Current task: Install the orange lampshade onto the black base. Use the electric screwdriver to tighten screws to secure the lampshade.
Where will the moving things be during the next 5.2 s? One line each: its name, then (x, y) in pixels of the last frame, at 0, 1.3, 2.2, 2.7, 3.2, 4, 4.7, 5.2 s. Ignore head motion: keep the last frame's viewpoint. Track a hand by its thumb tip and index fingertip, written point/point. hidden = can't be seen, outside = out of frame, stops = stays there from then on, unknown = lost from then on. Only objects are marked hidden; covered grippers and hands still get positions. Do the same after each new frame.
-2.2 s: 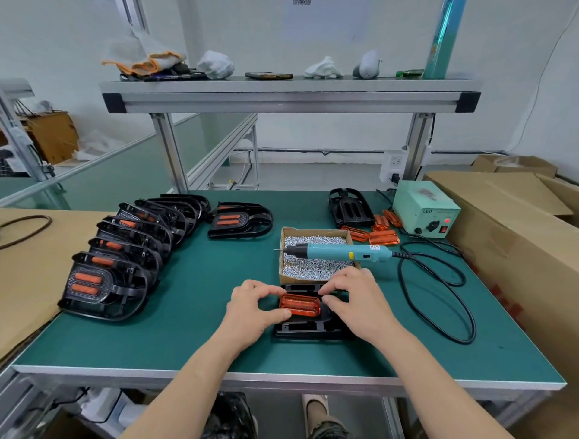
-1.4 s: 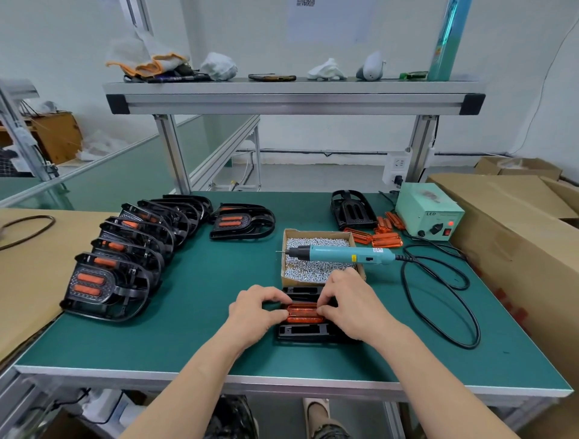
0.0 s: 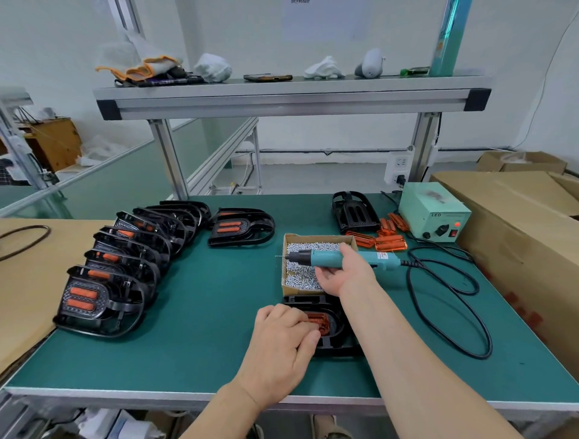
teal electric screwdriver: (344, 260) (398, 232) (418, 242) (427, 246) (401, 245) (416, 224) (397, 231) (396, 232)
black tail light base: (327, 326) (328, 327) (328, 327) (325, 336) (294, 335) (327, 327) stops
orange lampshade: (316, 323) (307, 324) (307, 324) (307, 335) (275, 333) (313, 328) stops
left hand: (316, 326)/(322, 331) (314, 260)/(319, 258) (308, 286)/(315, 288) (322, 366)/(320, 327) (285, 366)/(288, 328) (328, 356)/(319, 318) (319, 298)/(313, 300) (316, 314)/(314, 307)
right hand: (335, 237)/(330, 252) (380, 208)/(385, 214) (398, 217)/(405, 222) (411, 221)/(416, 228) (380, 229)/(388, 239) (393, 202)/(399, 212) (370, 209)/(380, 219) (369, 210)/(378, 220)

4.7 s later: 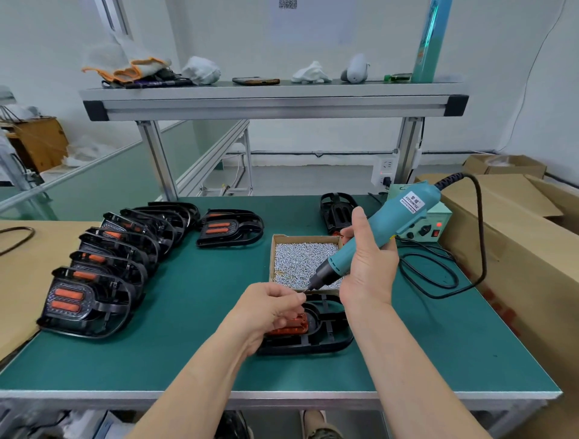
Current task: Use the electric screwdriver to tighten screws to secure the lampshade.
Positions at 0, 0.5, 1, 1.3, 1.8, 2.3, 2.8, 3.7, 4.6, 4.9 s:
teal electric screwdriver: (378, 231) (377, 231) (374, 234) (373, 234) (375, 234) (371, 235) (349, 237) (338, 238) (315, 237) (337, 231)
small silver screw: (305, 293) (302, 301) (303, 304) (303, 306) (305, 310) hidden hidden hidden hidden hidden
left hand: (305, 297)/(299, 298) (302, 312)/(300, 305) (300, 313)/(298, 307) (303, 314)/(298, 308) (303, 315)/(301, 314) (306, 316)/(304, 310) (290, 321)/(297, 322) stops
right hand: (352, 209)/(362, 219) (352, 210)/(361, 220) (348, 214)/(356, 224) (346, 216)/(356, 225) (350, 217)/(357, 229) (349, 220)/(356, 232) (323, 226)/(332, 235) (312, 227)/(319, 235) (289, 237)/(302, 248) (308, 225)/(315, 233)

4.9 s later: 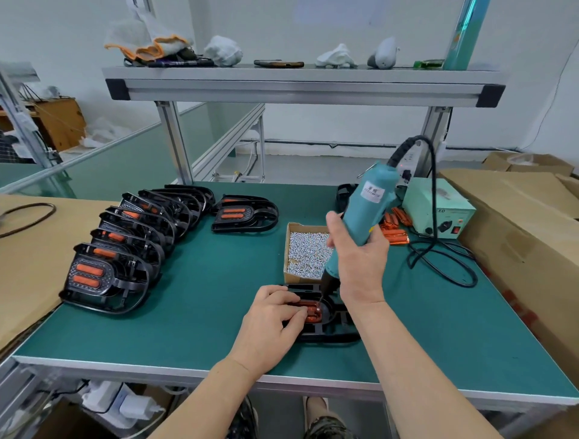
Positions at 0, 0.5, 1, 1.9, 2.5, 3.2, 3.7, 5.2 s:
teal electric screwdriver: (359, 222) (404, 257) (404, 268) (404, 267) (408, 267) (409, 257) (402, 247) (370, 225)
black tail light base: (318, 317) (328, 316) (332, 315) (332, 315) (332, 315) (332, 315) (332, 315) (327, 316)
left hand: (304, 307)/(309, 310) (319, 323)/(315, 308) (313, 289)/(315, 280) (320, 260)/(326, 263) (314, 258)/(317, 256) (309, 302)/(307, 299) (310, 315)/(308, 307) (307, 319)/(282, 294)
right hand: (329, 214)/(336, 223) (419, 234)/(401, 241) (417, 250)/(399, 252) (416, 249)/(397, 251) (415, 247)/(400, 249) (398, 227)/(400, 235) (388, 217)/(392, 225) (349, 208)/(356, 220)

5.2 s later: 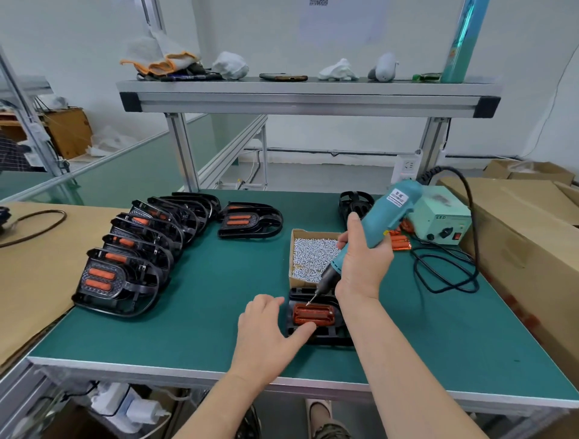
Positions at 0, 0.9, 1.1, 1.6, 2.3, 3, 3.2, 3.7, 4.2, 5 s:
teal electric screwdriver: (373, 230) (331, 229) (323, 228) (326, 228) (361, 214) (350, 255) stops
black tail light base: (331, 320) (327, 322) (323, 323) (323, 320) (331, 319) (330, 318) (332, 318) (334, 318) (332, 315) (301, 279)
orange lampshade: (313, 314) (313, 314) (313, 314) (313, 314) (313, 314) (313, 314) (313, 314) (313, 314) (309, 312) (279, 276)
left hand: (313, 322)/(287, 298) (313, 321)/(293, 313) (314, 321)/(292, 316) (313, 320)/(291, 320) (314, 324)/(292, 310) (314, 323)/(292, 307) (314, 322)/(292, 306) (303, 316)/(289, 307) (288, 309)/(286, 310) (261, 298)/(251, 286)
right hand: (352, 214)/(359, 225) (308, 222)/(316, 231) (298, 224)/(307, 234) (302, 228)/(310, 234) (344, 197)/(347, 208) (339, 249)/(345, 247) (341, 257)/(338, 262) (380, 278)/(380, 264) (376, 322)/(357, 298) (336, 290)/(329, 290)

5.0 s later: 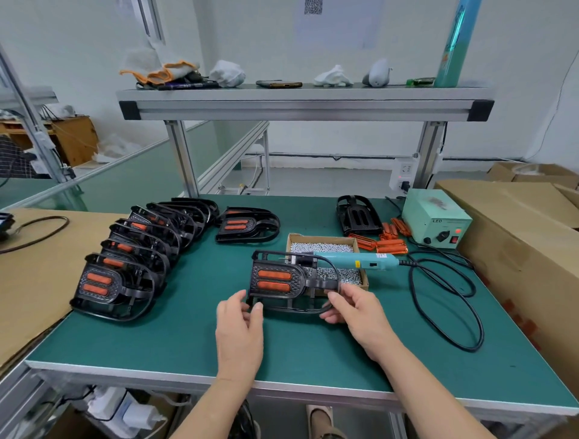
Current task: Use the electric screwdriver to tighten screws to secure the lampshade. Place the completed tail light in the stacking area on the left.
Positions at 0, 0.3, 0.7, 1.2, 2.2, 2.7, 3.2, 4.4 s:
black tail light base: (295, 283) (293, 281) (245, 238) (249, 242) (233, 232) stops
orange lampshade: (274, 281) (272, 279) (229, 239) (235, 239) (220, 229) stops
left hand: (255, 302)/(245, 291) (247, 297)/(253, 299) (212, 260)/(219, 261) (214, 256)/(200, 251) (250, 256)/(242, 237) (255, 271)/(240, 256) (269, 286)/(252, 269) (269, 287)/(253, 271)
right hand: (330, 294)/(323, 294) (328, 296)/(323, 292) (325, 299)/(320, 293) (325, 301)/(318, 296) (325, 302)/(317, 297) (325, 301)/(317, 297) (345, 261)/(336, 257) (381, 238)/(380, 234)

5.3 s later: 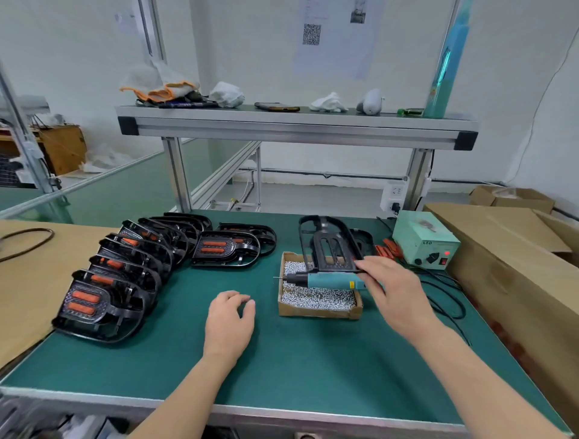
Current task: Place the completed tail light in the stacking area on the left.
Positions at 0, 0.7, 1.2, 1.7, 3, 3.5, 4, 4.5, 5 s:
black tail light base: (331, 244) (293, 290) (303, 301) (322, 326) (317, 346) stops
orange lampshade: (356, 261) (356, 261) (356, 261) (356, 261) (356, 261) (356, 261) (354, 260) (359, 253) (332, 280)
left hand: (250, 301)/(251, 300) (270, 314)/(272, 310) (275, 332)/(282, 327) (298, 347)/(296, 339) (282, 315)/(276, 315) (283, 312)/(278, 315) stops
right hand: (365, 278)/(359, 264) (337, 334)/(323, 309) (349, 321)/(352, 290) (369, 317)/(362, 285) (366, 318)/(363, 326) (374, 254)/(369, 248) (363, 260)/(360, 262) (369, 253)/(368, 254) (347, 291)/(347, 291)

